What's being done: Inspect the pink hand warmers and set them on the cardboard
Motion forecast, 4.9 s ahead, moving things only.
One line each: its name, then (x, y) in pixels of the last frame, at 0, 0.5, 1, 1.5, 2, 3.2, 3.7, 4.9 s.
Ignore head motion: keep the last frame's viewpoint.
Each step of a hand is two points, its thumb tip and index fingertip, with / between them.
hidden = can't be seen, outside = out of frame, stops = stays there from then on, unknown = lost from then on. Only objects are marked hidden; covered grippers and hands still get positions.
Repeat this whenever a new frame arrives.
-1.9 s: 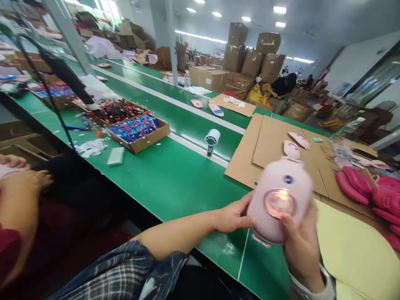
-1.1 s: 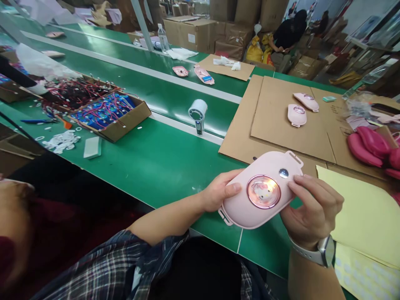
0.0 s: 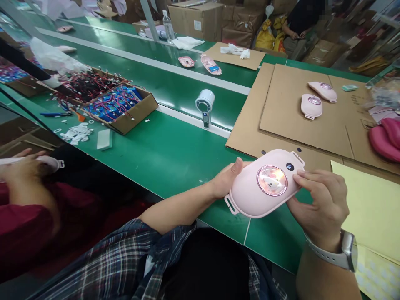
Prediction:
pink oval hand warmer: (266, 183) (272, 184) (275, 186) (276, 185) (275, 185) (274, 187) (274, 187) (281, 178)
left hand: (241, 156)/(273, 172) (243, 174)/(274, 170) (242, 183)/(273, 170) (243, 186)/(274, 171) (245, 185)/(273, 170) (247, 183)/(269, 172) (248, 183)/(271, 173) (265, 188)/(271, 167)
right hand: (293, 181)/(294, 181) (296, 184)/(302, 186) (299, 186)/(305, 191) (301, 187)/(306, 191) (302, 188)/(305, 190) (307, 189)/(312, 200) (304, 188)/(311, 199) (307, 178)/(306, 158)

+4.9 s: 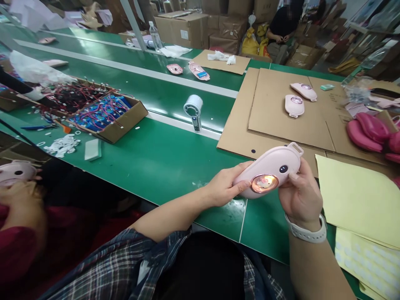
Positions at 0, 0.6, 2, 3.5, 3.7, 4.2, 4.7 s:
pink oval hand warmer: (267, 173) (275, 169) (283, 165) (283, 165) (283, 165) (277, 164) (283, 179)
left hand: (253, 184)/(258, 163) (254, 185)/(254, 160) (251, 181)/(254, 165) (247, 180)/(253, 166) (248, 180)/(253, 166) (252, 187)/(252, 156) (243, 215)/(271, 182)
right hand: (290, 171)/(288, 153) (299, 171)/(301, 154) (311, 166)/(311, 150) (311, 167)/(314, 148) (311, 167)/(312, 150) (301, 164)/(305, 151) (314, 168)/(302, 162)

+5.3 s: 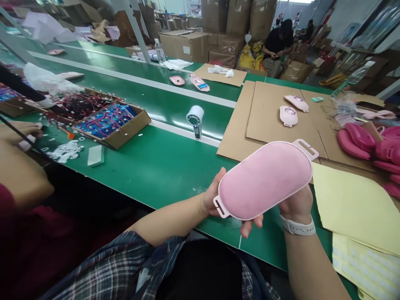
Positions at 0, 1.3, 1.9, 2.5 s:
pink oval hand warmer: (266, 180) (258, 167) (255, 164) (258, 167)
left hand: (223, 167)/(274, 202) (246, 196)/(250, 162) (243, 181)/(249, 163) (251, 190)/(247, 161)
right hand: (294, 167)/(285, 158) (275, 172)/(270, 172) (268, 174)/(262, 171) (257, 175)/(255, 162)

